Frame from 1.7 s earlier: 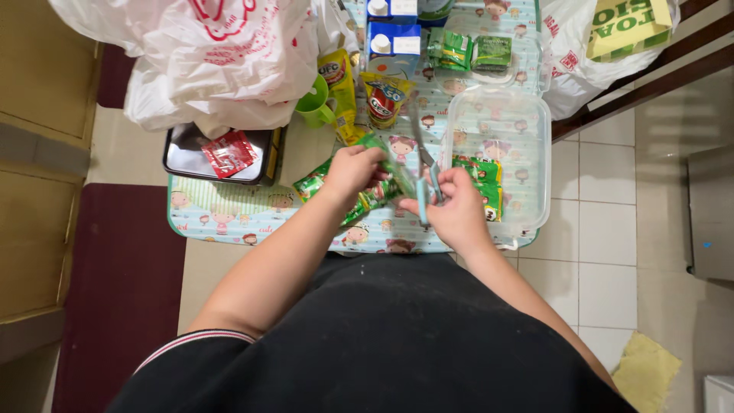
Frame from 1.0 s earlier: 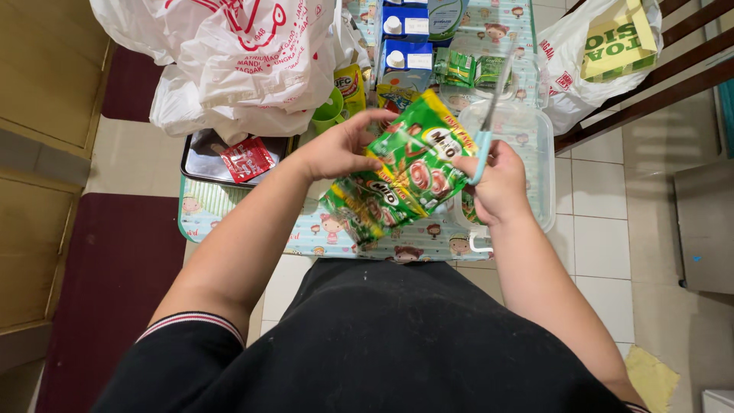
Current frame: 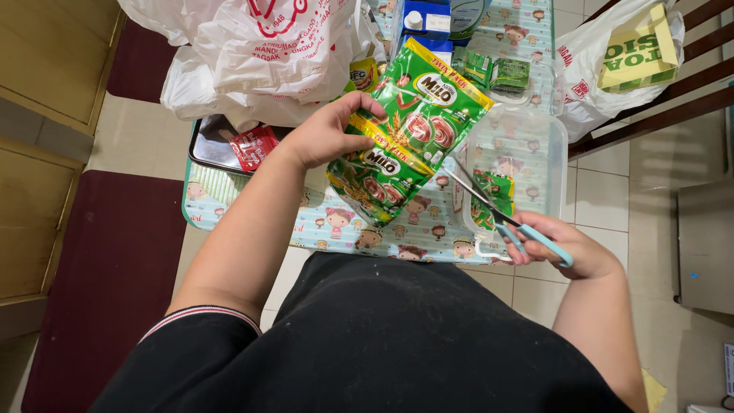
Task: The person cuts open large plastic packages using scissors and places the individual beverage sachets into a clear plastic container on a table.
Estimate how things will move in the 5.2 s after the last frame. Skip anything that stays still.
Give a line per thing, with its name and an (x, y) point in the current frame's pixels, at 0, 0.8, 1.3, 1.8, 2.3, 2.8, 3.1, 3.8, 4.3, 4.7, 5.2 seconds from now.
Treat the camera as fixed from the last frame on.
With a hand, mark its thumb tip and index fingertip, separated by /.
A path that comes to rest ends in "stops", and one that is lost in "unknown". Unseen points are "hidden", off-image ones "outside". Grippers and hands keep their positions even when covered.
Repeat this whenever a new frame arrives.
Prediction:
scissors with light blue handles: (499, 215) (475, 210) (471, 210) (462, 208) (455, 206) (446, 203) (463, 206) (464, 202) (456, 199) (451, 202) (448, 204)
strip of green Milo sachets: (404, 140) (409, 142) (407, 141) (411, 153) (410, 155) (401, 166) (380, 185) (372, 219) stops
green Milo twin pack: hidden hidden hidden hidden hidden hidden (417, 102) (429, 113) stops
left hand: (371, 147)/(382, 115) (380, 152)/(395, 122) (379, 151)/(392, 120) (385, 159)/(401, 130) (389, 162)/(405, 134) (392, 174)/(413, 139) (391, 144)/(395, 125) (425, 144)/(431, 122) (427, 126)/(435, 114) (423, 126)/(433, 115) (421, 125)/(430, 118)
right hand: (529, 247)/(507, 235) (487, 233)/(485, 224) (479, 230)/(483, 229) (468, 228)/(473, 225) (459, 225)/(465, 223) (447, 219)/(457, 219) (466, 227)/(474, 229) (470, 223)/(453, 220) (463, 222)/(443, 216) (452, 226)/(443, 224) (445, 226)/(447, 228)

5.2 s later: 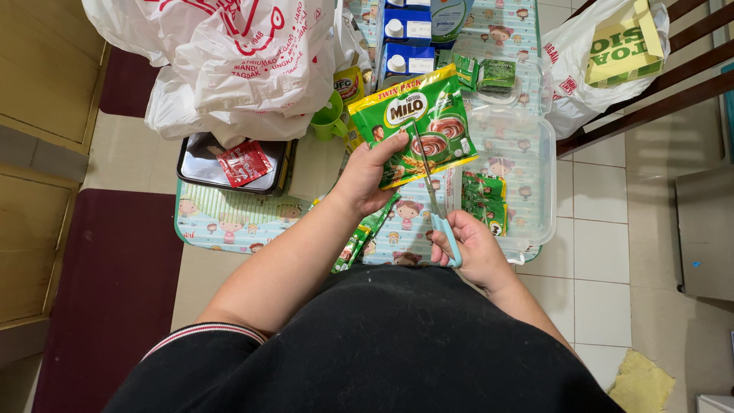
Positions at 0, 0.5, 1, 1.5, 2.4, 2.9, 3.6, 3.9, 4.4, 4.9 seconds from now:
scissors with light blue handles: (437, 211) (440, 204) (443, 196) (452, 194) (568, 228) (570, 227) (549, 202) (481, 202) (426, 210) (435, 190)
strip of green Milo sachets: (360, 232) (360, 232) (360, 232) (360, 232) (360, 232) (360, 232) (360, 232) (363, 218) (350, 217) (378, 200)
green Milo twin pack: (415, 126) (424, 135) (435, 144) (445, 154) (495, 105) (491, 205) (484, 192) stops
left hand: (403, 136)/(412, 127) (414, 144)/(424, 139) (425, 150)/(436, 144) (437, 161)/(446, 157) (495, 111)/(483, 95) (488, 226)/(477, 213) (480, 183)/(500, 163) (339, 208)/(345, 193) (318, 234)/(302, 216) (360, 187)/(350, 181)
right hand: (434, 233)/(438, 235) (437, 229)/(437, 229) (440, 221)/(439, 224) (444, 216)/(439, 219) (556, 244)/(553, 246) (565, 238)/(562, 242) (544, 218)/(544, 220) (488, 220)/(490, 222) (424, 229)/(432, 231) (411, 216)/(419, 196)

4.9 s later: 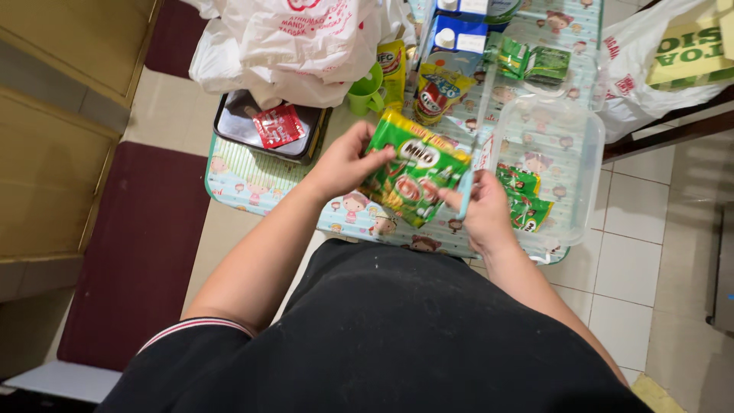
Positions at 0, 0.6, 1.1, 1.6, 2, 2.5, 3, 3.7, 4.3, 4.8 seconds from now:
scissors with light blue handles: (469, 172) (543, 130) (529, 193) (515, 197) (509, 197) (508, 199) (505, 207) (505, 205) (493, 199) (488, 200)
strip of green Milo sachets: (413, 170) (450, 142) (443, 92) (458, 96) (454, 96) (452, 104) (445, 112) (457, 126) (452, 131) (452, 138)
left hand: (392, 160)/(383, 152) (410, 167)/(436, 134) (404, 129)/(420, 78) (407, 132)/(432, 83) (409, 134)/(433, 83) (408, 135)/(430, 82) (407, 138)/(433, 89) (430, 149)/(461, 102) (425, 145)/(460, 113) (428, 153)/(463, 100)
right hand: (440, 195)/(452, 177) (503, 154)/(514, 150) (551, 216)/(529, 207) (544, 225)/(512, 215) (536, 226)/(508, 214) (532, 229)/(506, 216) (514, 231)/(513, 224) (505, 221)/(508, 219) (497, 218)/(504, 217) (491, 220)/(500, 218)

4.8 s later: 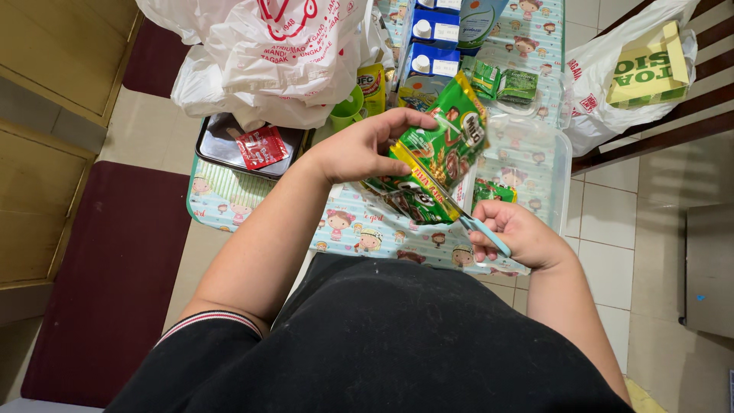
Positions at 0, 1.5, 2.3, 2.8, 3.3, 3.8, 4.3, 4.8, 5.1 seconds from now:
scissors with light blue handles: (467, 217) (487, 224) (459, 195) (457, 202) (454, 204) (456, 201) (463, 198) (493, 210) (529, 219)
strip of green Milo sachets: (429, 163) (405, 196) stops
green Milo twin pack: hidden (414, 120) (423, 116) (422, 112) (426, 124) (438, 142) (445, 156) (472, 165) (515, 170)
left hand: (408, 175)/(439, 125) (411, 128)/(410, 115) (414, 114)/(414, 119) (413, 114)/(410, 121) (419, 130)/(421, 128) (432, 144)/(430, 145) (444, 159)/(438, 162) (478, 159)/(490, 159) (522, 168)/(543, 161)
right hand: (471, 236)/(479, 234) (492, 241)/(479, 233) (468, 227)/(456, 221) (459, 227)/(460, 226) (452, 224)/(456, 226) (449, 225)/(452, 227) (455, 219)/(453, 218) (483, 227)/(475, 225) (522, 240)/(509, 228)

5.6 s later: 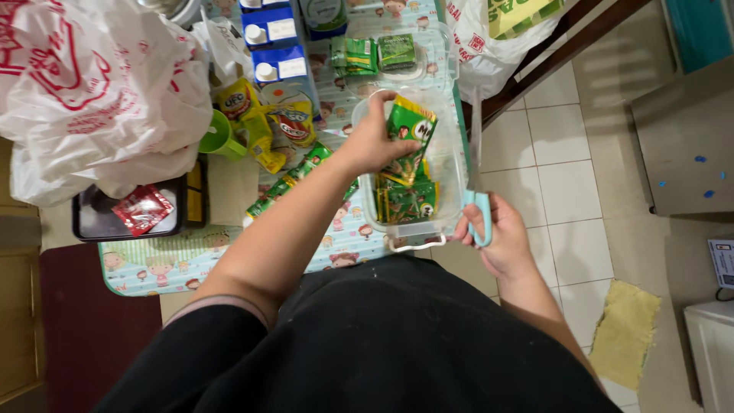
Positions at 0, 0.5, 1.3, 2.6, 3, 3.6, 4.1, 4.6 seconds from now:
scissors with light blue handles: (475, 195) (479, 211) (408, 185) (376, 212) (353, 221) (346, 224) stops
strip of green Milo sachets: (292, 181) (292, 181) (314, 196) (252, 141) (253, 149) (249, 155) (251, 161) (253, 170)
green Milo twin pack: (407, 140) (412, 149) (397, 156) stops
left hand: (418, 139)/(394, 100) (403, 150)/(407, 127) (302, 169)/(301, 163) (192, 186)/(189, 140) (188, 194)/(187, 146) (183, 200)/(183, 150) (187, 205)/(189, 158) (199, 211)/(202, 162)
right hand: (470, 204)/(466, 210) (475, 217)/(471, 219) (411, 206)/(409, 207) (399, 240)/(395, 232) (360, 241)/(370, 231) (354, 245)/(365, 237) (356, 249)/(365, 239) (348, 249)/(361, 239)

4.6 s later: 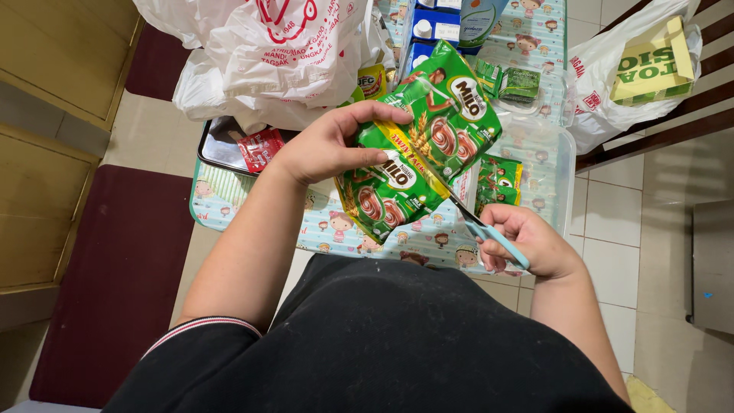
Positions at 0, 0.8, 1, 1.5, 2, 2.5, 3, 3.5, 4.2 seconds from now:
scissors with light blue handles: (479, 224) (475, 231) (475, 235) (479, 242) (482, 246) (487, 246) (500, 228) (492, 229) (496, 218)
strip of green Milo sachets: (415, 145) (410, 168) (409, 175) (415, 196) (428, 206) (428, 222) (428, 215) (414, 217) (414, 217)
green Milo twin pack: hidden hidden hidden hidden hidden (457, 141) (431, 167) (415, 163) (432, 122)
left hand: (385, 162)/(406, 121) (395, 182)/(425, 118) (394, 189)/(424, 114) (404, 204)/(440, 135) (413, 210)/(450, 147) (414, 201)/(443, 138) (418, 208)/(416, 154) (408, 181)/(398, 164) (418, 129)/(431, 115)
right hand: (484, 245)/(489, 240) (474, 246)/(483, 244) (470, 247)/(480, 245) (467, 247)/(475, 246) (466, 249)/(475, 246) (476, 256)/(487, 256) (499, 246)/(503, 251) (493, 249)/(500, 250) (518, 249)/(488, 237)

